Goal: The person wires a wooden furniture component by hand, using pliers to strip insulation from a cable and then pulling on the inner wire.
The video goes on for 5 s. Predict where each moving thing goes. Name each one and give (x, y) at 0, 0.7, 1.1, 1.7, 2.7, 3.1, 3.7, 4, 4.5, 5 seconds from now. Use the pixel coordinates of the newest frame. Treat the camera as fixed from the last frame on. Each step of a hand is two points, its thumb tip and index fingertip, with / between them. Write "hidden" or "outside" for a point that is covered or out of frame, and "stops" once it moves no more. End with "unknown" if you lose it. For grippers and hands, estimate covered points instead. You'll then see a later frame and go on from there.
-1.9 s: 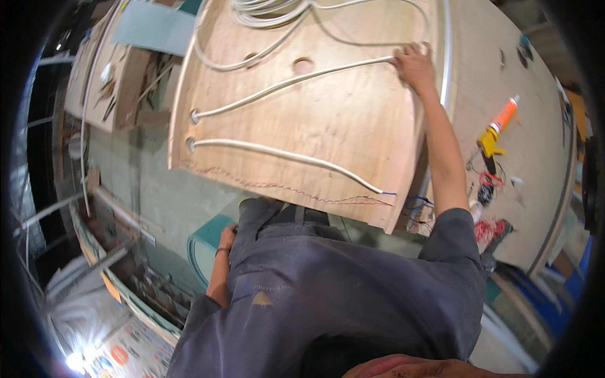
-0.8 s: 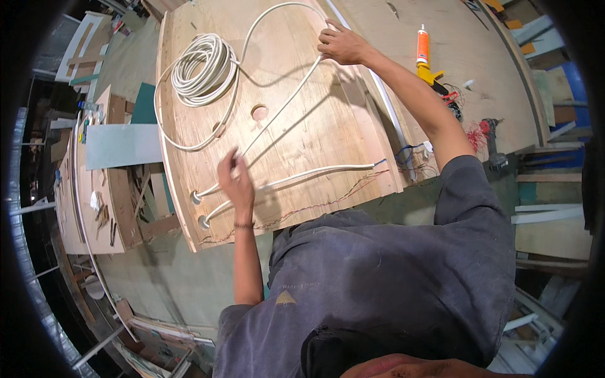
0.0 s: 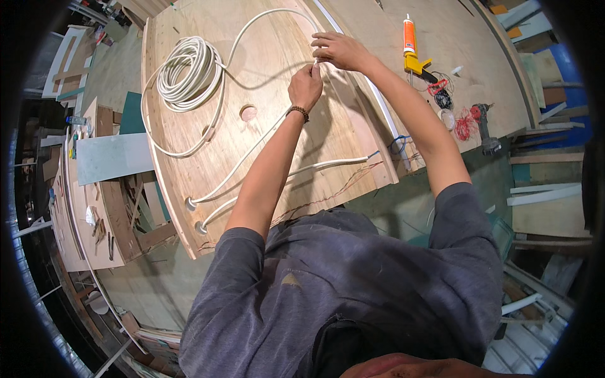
long white electrical cable: (315, 64) (294, 56) (294, 62) (300, 57) (307, 62) (309, 65) (310, 71) (312, 61) (321, 64) (319, 63)
left hand: (316, 65)/(315, 70) (295, 60)/(291, 67) (296, 63)/(293, 72) (303, 59)/(300, 69) (308, 63)/(311, 78) (310, 68)/(314, 82) (310, 72)/(314, 87) (312, 61)/(313, 76) (323, 65)/(316, 77) (321, 66)/(310, 76)
right hand: (319, 59)/(318, 54) (344, 69)/(345, 65) (345, 70)/(347, 68) stops

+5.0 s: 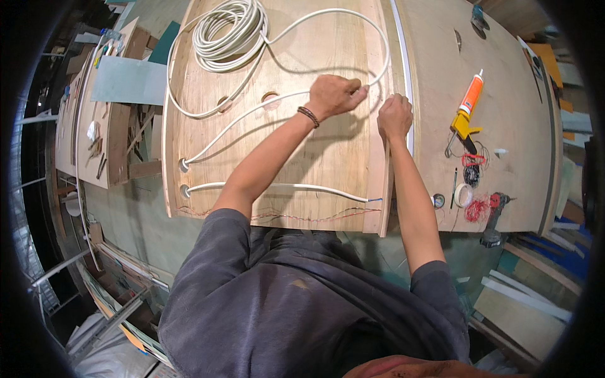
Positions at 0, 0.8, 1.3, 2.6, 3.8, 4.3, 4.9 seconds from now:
long white electrical cable: (367, 86) (364, 85) (337, 84) (223, 171) (191, 238) (182, 242) (195, 237)
left hand: (367, 90)/(351, 94) (365, 88)/(355, 100) (335, 88)/(324, 97) (219, 177)/(226, 187) (191, 246)/(194, 242) (171, 263)/(168, 248) (195, 251)/(188, 239)
right hand: (391, 99)/(394, 101) (390, 97)/(393, 99) (387, 96)/(390, 98) (353, 206)/(347, 207) (283, 237)/(287, 233) (260, 200)/(258, 194) (258, 189)/(256, 184)

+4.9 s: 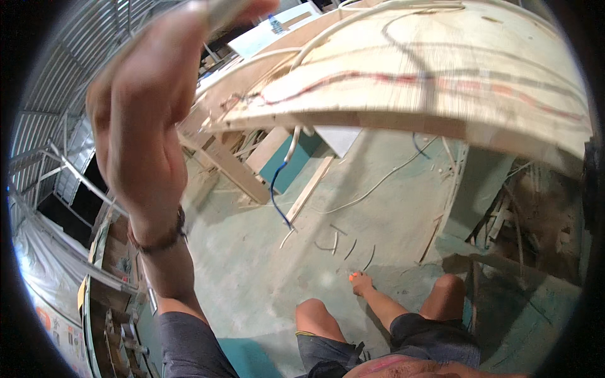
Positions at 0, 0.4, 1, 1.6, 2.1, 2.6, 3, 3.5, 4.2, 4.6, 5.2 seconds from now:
long white electrical cable: (222, 13) outside hidden hidden hidden hidden hidden hidden hidden hidden hidden
orange-handled pliers: (354, 278) (372, 313) hidden hidden hidden hidden hidden hidden hidden hidden hidden
left hand: (136, 69)/(192, 11) outside unknown
right hand: (353, 287)/(354, 280) (366, 320)/(376, 330) unknown

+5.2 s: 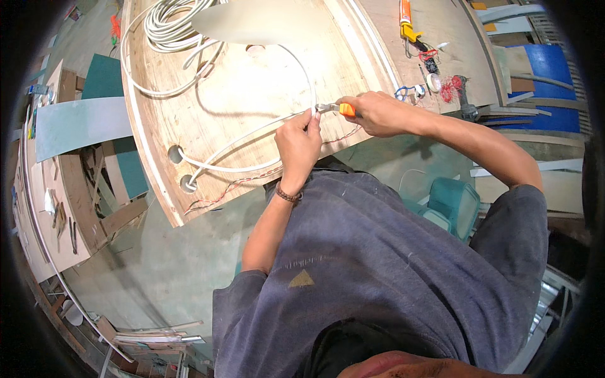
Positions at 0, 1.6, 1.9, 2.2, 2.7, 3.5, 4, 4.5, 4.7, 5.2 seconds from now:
long white electrical cable: (314, 109) (132, 133) (126, 141) (119, 145) (205, 114) (321, 124) (314, 101) (304, 107) (299, 108) (256, 137)
orange-handled pliers: (345, 110) (172, 140) (161, 141) (157, 144) (238, 102) (346, 130) (336, 101) (330, 116) (326, 117) (316, 108)
left hand: (315, 114)/(312, 114) (127, 156)/(142, 148) (120, 163)/(146, 155) (111, 167)/(139, 161) (207, 124)/(226, 121) (323, 132)/(327, 135) (318, 105)/(315, 112) (303, 112)/(304, 114) (298, 111)/(301, 116) (293, 98)/(292, 103)
right hand: (349, 120)/(346, 110) (163, 160)/(136, 130) (156, 155)/(129, 130) (151, 171)/(140, 148) (240, 118)/(238, 107) (341, 140)/(345, 133) (349, 115)/(350, 111) (325, 135)/(330, 135) (321, 131)/(324, 133) (318, 136)/(323, 133)

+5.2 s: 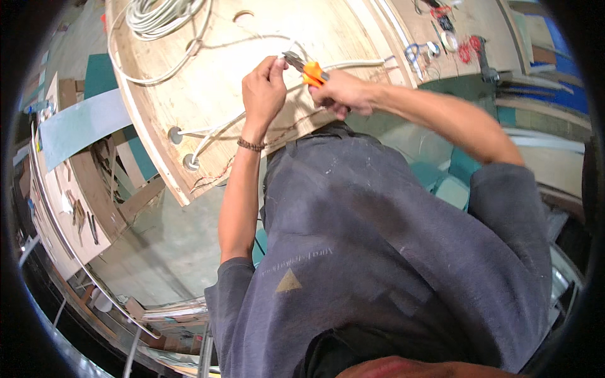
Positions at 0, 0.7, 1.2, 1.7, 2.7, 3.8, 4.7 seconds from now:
long white electrical cable: (248, 110) (253, 118) (295, 102) (331, 76) (330, 48) (318, 50) (324, 70)
orange-handled pliers: (311, 73) (304, 54) (370, 62) (368, 57) (362, 72) (352, 74) (359, 83)
left hand: (283, 65)/(285, 70) (324, 106)/(338, 83) (463, 116)/(463, 100) (330, 86)/(328, 69) (327, 55)/(327, 46) (319, 57)/(315, 48) (319, 75)/(314, 71)
right hand: (315, 103)/(321, 99) (305, 60)/(305, 74) (379, 62)/(358, 80) (375, 47)/(351, 55) (363, 84)/(362, 52) (348, 83)/(346, 50) (349, 96)/(343, 74)

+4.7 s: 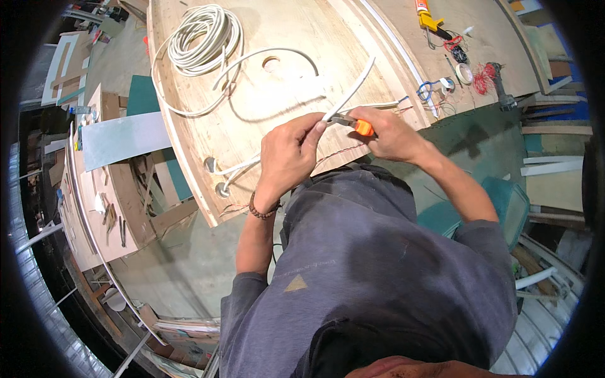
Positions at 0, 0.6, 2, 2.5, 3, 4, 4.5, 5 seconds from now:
long white electrical cable: (326, 118) (308, 106) (270, 93) (321, 113) (353, 132) (354, 124) (360, 129) (338, 168)
orange-handled pliers: (361, 127) (347, 113) (299, 114) (354, 117) (387, 141) (382, 130) (388, 134) (406, 149)
left hand: (321, 123)/(319, 119) (301, 114)/(300, 106) (263, 98)/(278, 103) (319, 114)/(335, 126) (359, 134)/(362, 135) (356, 127)/(360, 123) (362, 134)/(365, 133) (370, 150)/(372, 151)
right hand: (353, 139)/(347, 119) (339, 124)/(340, 107) (282, 125)/(279, 108) (352, 122)/(345, 108) (385, 149)/(383, 135) (380, 138)/(377, 122) (385, 147)/(386, 137) (403, 162)/(402, 150)

